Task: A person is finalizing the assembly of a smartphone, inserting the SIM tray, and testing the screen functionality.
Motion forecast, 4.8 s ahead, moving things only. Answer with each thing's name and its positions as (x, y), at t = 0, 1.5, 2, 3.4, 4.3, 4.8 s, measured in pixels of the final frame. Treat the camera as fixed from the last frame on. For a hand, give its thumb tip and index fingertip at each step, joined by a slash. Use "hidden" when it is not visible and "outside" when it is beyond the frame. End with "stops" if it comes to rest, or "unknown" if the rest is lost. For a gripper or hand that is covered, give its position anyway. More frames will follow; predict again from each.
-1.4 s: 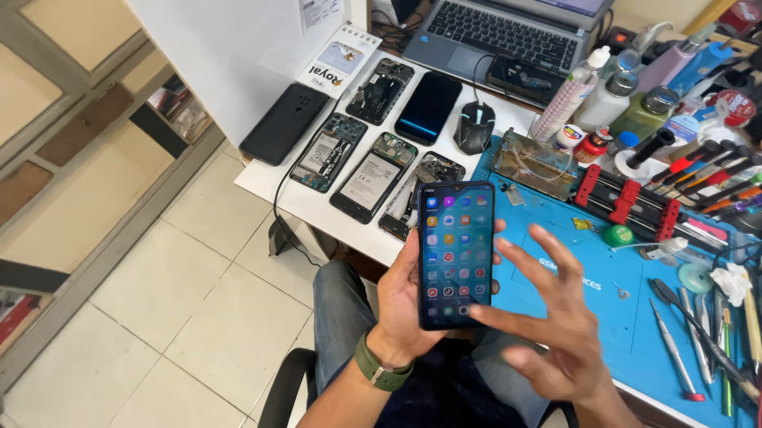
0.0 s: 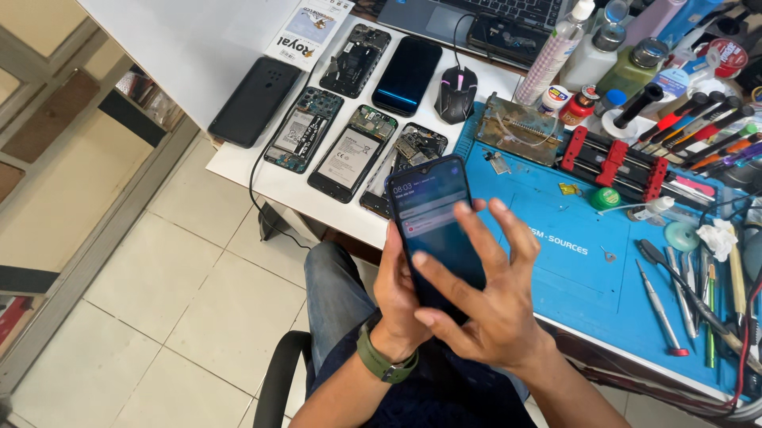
blue smartphone with lit screen: (438, 238) (447, 234) (436, 238) (461, 251) (529, 228) (525, 237)
left hand: (390, 235)/(449, 214) (399, 213)/(472, 192) (381, 228)/(453, 189) (414, 216)/(501, 203) (506, 172)/(581, 206) (495, 192)/(567, 216)
right hand: (430, 323)/(425, 268) (480, 348)/(478, 312) (453, 329)/(475, 265) (573, 287)/(554, 270) (552, 299)/(518, 279) (552, 304)/(515, 290)

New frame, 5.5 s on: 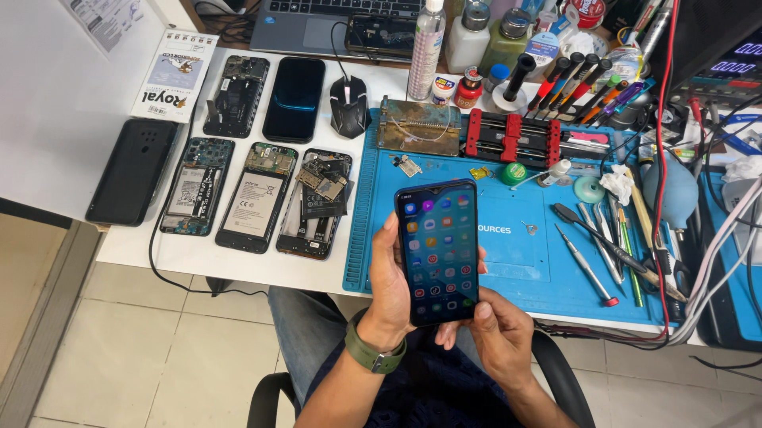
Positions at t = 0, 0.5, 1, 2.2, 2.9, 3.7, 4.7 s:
blue smartphone with lit screen: (439, 252) (437, 239) (444, 245) (444, 260) (432, 254) (428, 251) (407, 226)
small metal SIM ejector pin: (531, 229) (531, 229) (531, 229) hidden (432, 322) (417, 326) hidden
left hand: (394, 222)/(468, 226) (399, 213)/(469, 215) (412, 216)/(470, 224) (415, 259)/(455, 211) (470, 299)/(377, 234) (470, 298)/(369, 232) (403, 242)/(391, 189)
right hand: (482, 314)/(447, 310) (506, 289)/(489, 281) (512, 274)/(490, 271) (540, 240)/(538, 237) (432, 344)/(441, 330) (415, 344)/(423, 334) (520, 293)/(528, 292)

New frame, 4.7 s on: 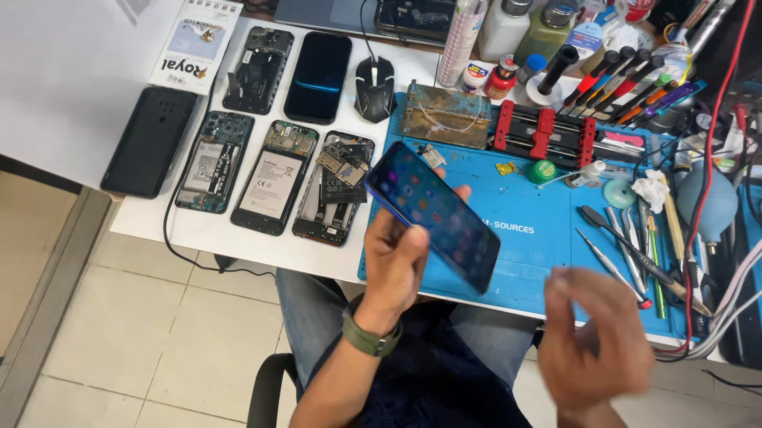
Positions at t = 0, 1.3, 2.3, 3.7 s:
blue smartphone with lit screen: (433, 218) (494, 249) (495, 248) (502, 236)
small metal SIM ejector pin: hidden hidden (446, 230) (455, 217)
left hand: (429, 235)/(418, 177) (452, 231)/(442, 209) (448, 239)/(426, 208) (451, 224)/(446, 226)
right hand: (545, 296)/(555, 296) (469, 306)/(534, 228) (480, 306)/(525, 221) (482, 292)/(529, 209)

